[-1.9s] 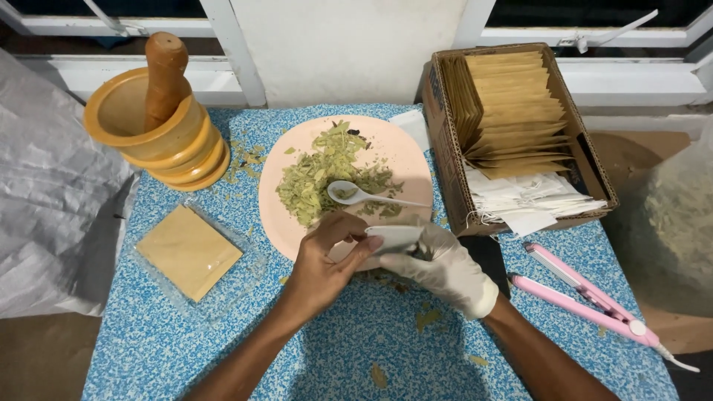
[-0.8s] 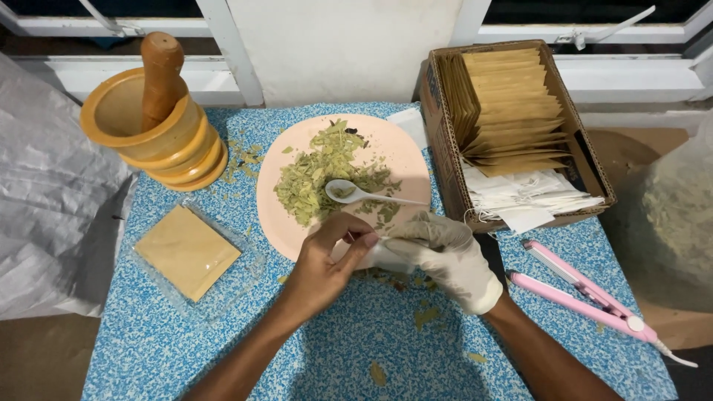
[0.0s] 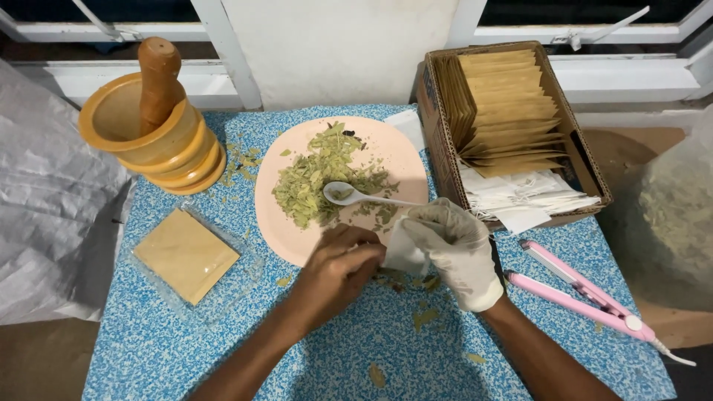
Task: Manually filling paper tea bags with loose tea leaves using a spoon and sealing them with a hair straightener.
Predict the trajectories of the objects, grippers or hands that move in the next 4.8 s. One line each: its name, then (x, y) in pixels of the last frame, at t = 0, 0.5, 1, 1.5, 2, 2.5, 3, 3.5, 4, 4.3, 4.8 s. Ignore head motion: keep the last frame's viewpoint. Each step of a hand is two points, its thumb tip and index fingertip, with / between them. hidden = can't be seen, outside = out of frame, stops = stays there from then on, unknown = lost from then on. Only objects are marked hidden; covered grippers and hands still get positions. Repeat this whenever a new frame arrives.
white paper tea bag: (405, 250) (388, 251) (387, 253) (389, 260) (389, 259) (386, 252) (389, 239) (383, 233) (379, 228) stops
pink hair straightener: (584, 295) (584, 295) (584, 295) (584, 295) (584, 295) (584, 295) (584, 295) (580, 293) (586, 295) (550, 300) (449, 245)
left hand: (379, 257)/(387, 258) (373, 240)/(369, 226) (384, 248)/(378, 244) (387, 267)/(378, 258) (384, 261)/(378, 251) (384, 249)/(374, 244) (373, 245)/(367, 239) (366, 242)/(363, 232) (363, 239)/(361, 227) (365, 240)/(362, 229) (365, 239)/(361, 234)
right hand: (398, 226)/(402, 219) (382, 238)/(385, 237) (375, 240)/(379, 232) (383, 240)/(386, 231) (384, 241)/(385, 232) (382, 238)/(385, 232) (406, 251)/(398, 230) (520, 303)/(553, 255) (545, 304)/(560, 267) (514, 328)/(535, 263) (428, 277)/(444, 215)

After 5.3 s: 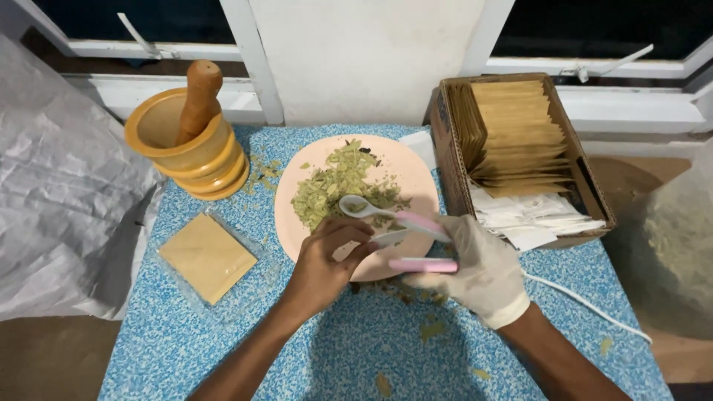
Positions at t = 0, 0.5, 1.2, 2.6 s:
white paper tea bag: (389, 239) (396, 252) (406, 264) hidden
pink hair straightener: (446, 250) (448, 256) (438, 269) (440, 274)
left hand: (375, 249)/(373, 243) (380, 260)/(379, 251) (383, 276)/(388, 262) (386, 277)/(389, 273)
right hand: (405, 276)/(427, 224) (401, 283)/(407, 229) (402, 292)/(429, 256) (390, 286)/(415, 266)

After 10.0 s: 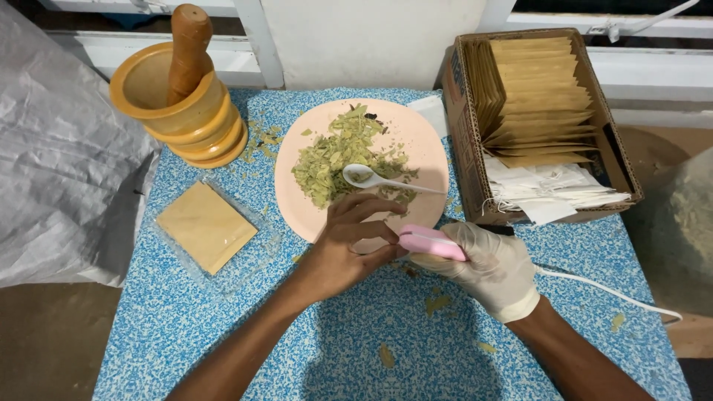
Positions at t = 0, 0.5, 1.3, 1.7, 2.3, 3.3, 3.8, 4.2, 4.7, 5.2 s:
white paper tea bag: hidden hidden hidden (418, 238) (410, 229) (403, 215) (408, 219) (404, 229) (398, 230) (365, 200)
pink hair straightener: (448, 246) (450, 245) (455, 245) (494, 260) (587, 274) (605, 286) stops
left hand: (405, 251)/(396, 246) (403, 251)/(397, 246) (405, 247)/(404, 244) (401, 245)/(400, 233) (395, 236)/(391, 221) (387, 221)/(382, 215) (391, 226)/(385, 208) (406, 259)/(405, 233) (402, 253)/(399, 238) (365, 215)/(366, 213)
right hand: (425, 250)/(444, 244) (426, 248)/(445, 241) (432, 256)/(448, 238) (451, 287)/(469, 219) (549, 290)/(583, 239) (396, 238)/(400, 191) (402, 224)/(397, 213) (402, 239)/(400, 236) (399, 244)/(396, 236) (397, 231)/(407, 221)

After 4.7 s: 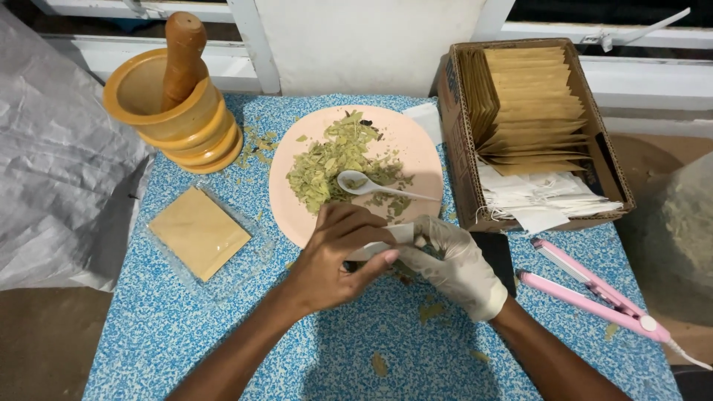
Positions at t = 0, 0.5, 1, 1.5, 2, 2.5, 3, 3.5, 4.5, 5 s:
white paper tea bag: (392, 236) (359, 206) (308, 174) (305, 172) (308, 170) (321, 184) (357, 206) (377, 223) (376, 230) (357, 245)
brown paper envelope: hidden hidden hidden hidden hidden (298, 275) (387, 264) (384, 272) (380, 271) (384, 276)
left hand: (395, 260)/(393, 244) (359, 222)/(360, 219) (312, 180)/(313, 181) (312, 179)/(310, 178) (313, 178)/(311, 177) (328, 194)/(329, 192) (375, 224)/(369, 215) (380, 235)/(379, 237) (381, 246)/(378, 246) (391, 256)/(385, 252)
right hand: (393, 250)/(390, 243) (391, 238)/(401, 227) (317, 266)/(313, 269) (301, 258)/(301, 266) (291, 262)/(295, 275) (334, 261)/(337, 261) (409, 232)/(396, 223) (402, 236)/(399, 239) (395, 241)/(393, 248) (396, 247)/(393, 259)

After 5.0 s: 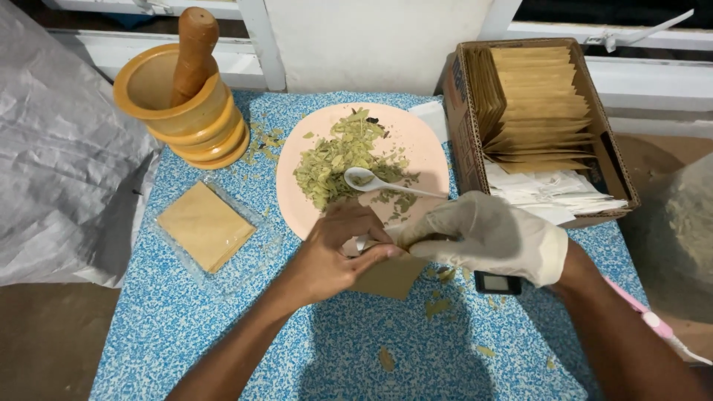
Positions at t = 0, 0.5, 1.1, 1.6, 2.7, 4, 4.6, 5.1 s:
white paper tea bag: (363, 242) (351, 200) (367, 213) (368, 204) (352, 181) (321, 202) stops
brown paper envelope: (390, 272) (421, 241) (387, 193) (394, 180) (411, 173) (388, 201) stops
left hand: (396, 252)/(391, 249) (358, 203)/(353, 205) (394, 232)/(369, 220) (387, 223)/(379, 225) (352, 205)/(350, 204) (341, 192)/(343, 203) stops
right hand: (402, 243)/(399, 255) (460, 249)/(447, 236) (397, 233)/(412, 228) (401, 226)/(402, 208) (443, 214)/(435, 212) (422, 223)/(452, 229) (418, 229)/(424, 213) (427, 212)/(418, 195)

